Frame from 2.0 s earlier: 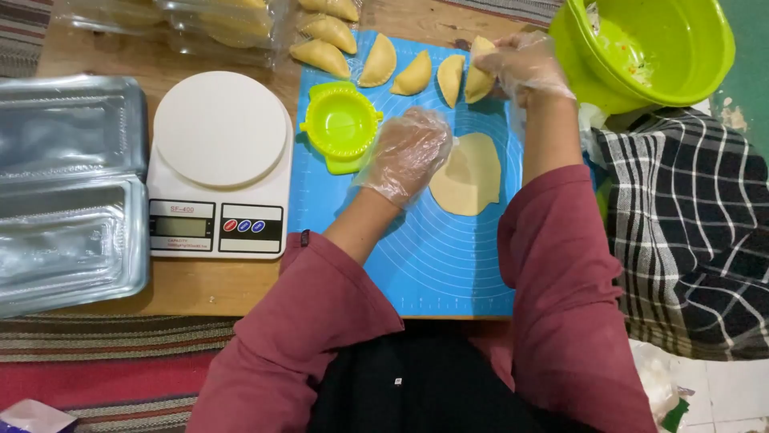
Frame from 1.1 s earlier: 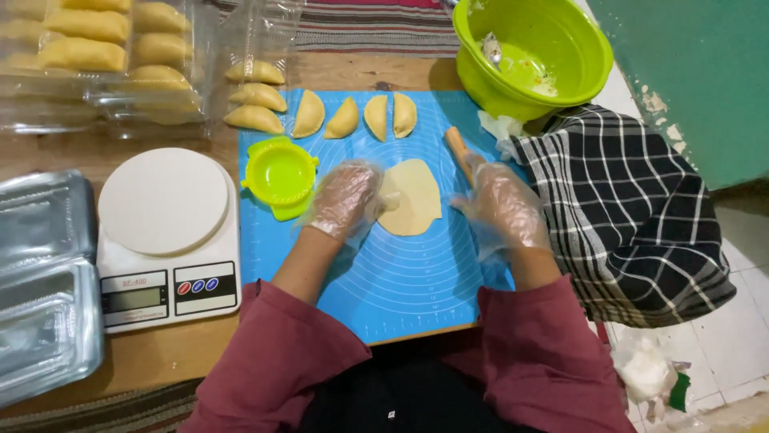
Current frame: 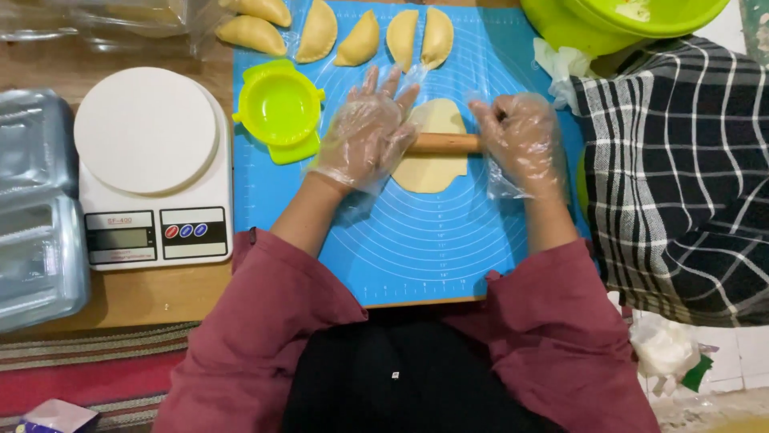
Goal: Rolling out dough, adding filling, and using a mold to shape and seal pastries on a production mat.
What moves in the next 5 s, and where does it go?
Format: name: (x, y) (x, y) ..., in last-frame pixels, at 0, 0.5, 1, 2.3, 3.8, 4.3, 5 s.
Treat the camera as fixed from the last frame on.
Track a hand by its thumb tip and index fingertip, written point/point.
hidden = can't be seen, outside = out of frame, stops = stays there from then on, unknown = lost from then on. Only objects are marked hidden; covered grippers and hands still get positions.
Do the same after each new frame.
wooden rolling pin: (457, 143) (461, 168) (470, 187) (482, 237) (494, 244) stops
left hand: (414, 127)/(417, 84) (409, 155)/(412, 113) (407, 182)/(418, 141) (411, 237)/(426, 198) (411, 113)/(414, 81) (411, 114)/(413, 78) (427, 114)/(429, 110)
right hand: (476, 100)/(507, 140) (487, 130)/(497, 159) (488, 143)/(506, 170) (487, 178)/(510, 208) (447, 99)/(444, 96) (444, 92)/(445, 97) (429, 149)/(442, 82)

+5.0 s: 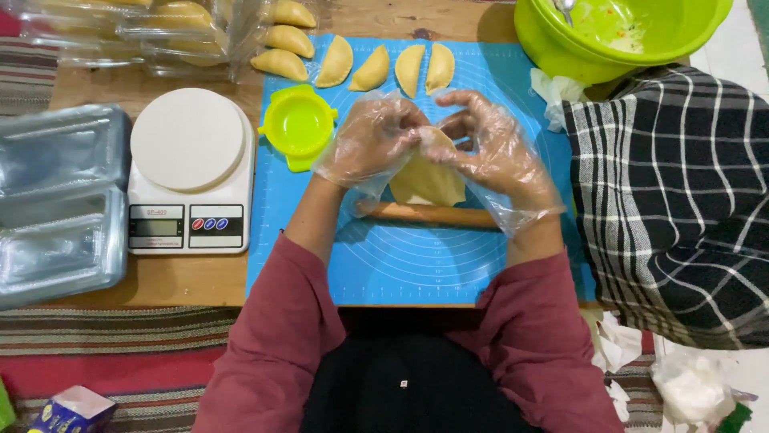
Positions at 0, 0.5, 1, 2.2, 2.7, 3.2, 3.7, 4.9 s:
wooden rolling pin: (454, 216) (454, 216) (454, 216) (457, 178) (456, 171) (468, 155) (457, 148) (441, 213)
flat dough sheet: (428, 171) (432, 142) (438, 168) (427, 169) stops
left hand: (425, 130)/(427, 127) (421, 108)/(418, 114) (403, 124)/(397, 136) (407, 103)/(400, 79) (431, 110)/(424, 52) (438, 62)/(425, 15) (438, 80)/(420, 78) (398, 197)/(397, 155)
right hand: (424, 158)/(437, 102) (438, 164)/(441, 175) (456, 157)/(467, 175) (449, 191)/(451, 170) (475, 139)/(489, 101) (522, 122)/(556, 84) (500, 102)/(525, 72) (455, 218)/(458, 179)

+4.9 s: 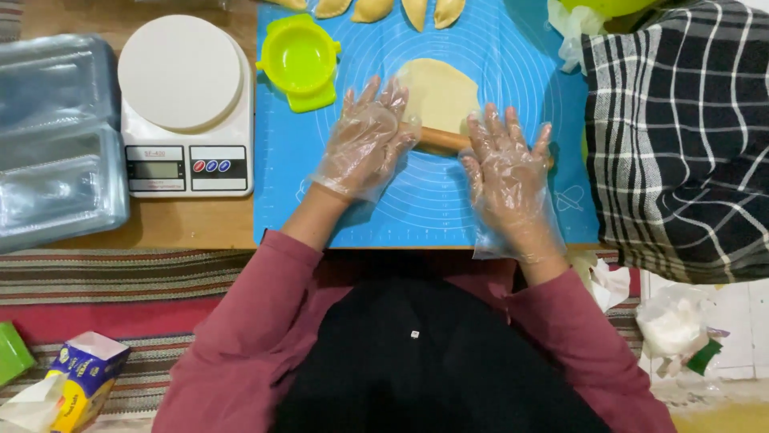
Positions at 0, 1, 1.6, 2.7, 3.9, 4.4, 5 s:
wooden rolling pin: (457, 143) (458, 142) (465, 89) (459, 47) (466, 22) stops
left hand: (406, 135)/(406, 89) (421, 135)/(406, 81) (434, 19)/outside unknown
right hand: (465, 156)/(470, 114) (476, 143)/(484, 105) (491, 43)/outside outside (459, 73)/(470, 62) (460, 63)/(467, 58) (456, 59)/(460, 47)

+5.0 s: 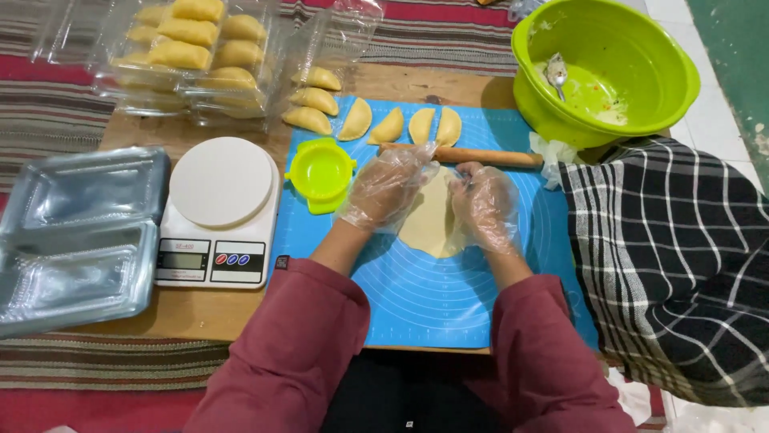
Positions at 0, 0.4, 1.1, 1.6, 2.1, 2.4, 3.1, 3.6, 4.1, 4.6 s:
wooden rolling pin: (460, 155) (460, 155) (460, 155) (460, 155) (460, 155) (460, 155) (460, 155) (461, 163) (464, 241) (463, 218)
flat dough sheet: (433, 213) (430, 214) (446, 221) (442, 216) (448, 197) (476, 215) (442, 225) (435, 227) stops
left hand: (430, 183)/(424, 165) (436, 178)/(421, 163) (441, 206)/(441, 189) (439, 188)/(435, 193) (438, 199)/(427, 208) (457, 202)/(450, 209) (415, 191)/(403, 192) (404, 165)/(399, 155) (441, 197)/(438, 148) (431, 158)/(418, 124)
right hand: (454, 182)/(458, 172) (454, 180)/(456, 174) (460, 194)/(456, 189) (446, 255)/(431, 217) (426, 212)/(437, 199) (486, 210)/(476, 209) (449, 198)/(458, 193) (478, 175)/(477, 153) (477, 252)/(476, 230) (481, 195)/(490, 161)

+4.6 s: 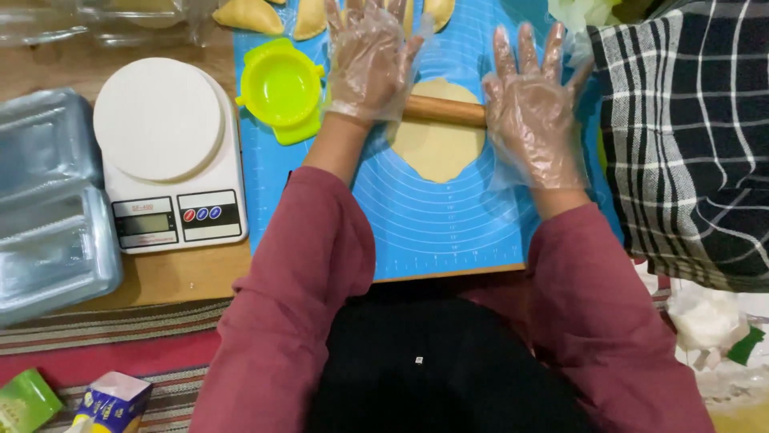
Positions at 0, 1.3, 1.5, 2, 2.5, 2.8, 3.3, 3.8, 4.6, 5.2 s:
wooden rolling pin: (469, 114) (476, 137) (479, 149) (472, 181) (481, 199) (476, 221) (471, 237) (486, 215) (555, 93) (555, 93)
left hand: (422, 36)/outside (423, 82)/(396, 15) (416, 103)/(398, 43) (409, 150)/(398, 102) (401, 174)/(398, 132) (396, 191)/(397, 148) (394, 223)/(399, 171) (388, 214)/(384, 151) (431, 81)/(446, 63) (408, 68)/(411, 60)
right hand: (491, 80)/(502, 28) (477, 122)/(498, 68) (479, 148)/(485, 100) (473, 189)/(473, 149) (474, 210)/(476, 164) (475, 229)/(476, 179) (471, 258)/(471, 208) (483, 210)/(478, 191) (483, 114)/(490, 128) (465, 89)/(471, 72)

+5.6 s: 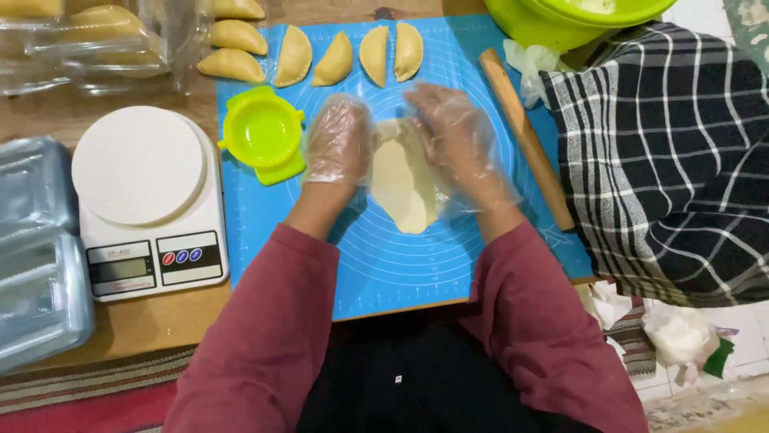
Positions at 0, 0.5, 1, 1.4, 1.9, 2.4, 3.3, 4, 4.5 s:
flat dough sheet: (406, 176) (406, 176) (405, 177) (406, 178) (414, 176) (416, 188) (377, 256) (233, 91) (283, 167)
green pastry mold: (262, 132) (262, 132) (262, 132) (262, 132) (262, 132) (264, 128) (320, 180) stops
left hand: (377, 128)/(365, 115) (364, 104)/(357, 109) (387, 125)/(379, 125) (392, 119)/(385, 123) (393, 130)/(398, 123) (298, 133)/(286, 125) (356, 258)/(368, 205) (229, 105)/(229, 104) (274, 204)/(276, 205)
right hand: (415, 119)/(408, 101) (407, 123)/(403, 116) (404, 125)/(409, 116) (406, 119)/(405, 116) (418, 134)/(420, 130) (432, 146)/(421, 144) (381, 228)/(370, 220) (265, 79)/(259, 76) (326, 186)/(314, 186)

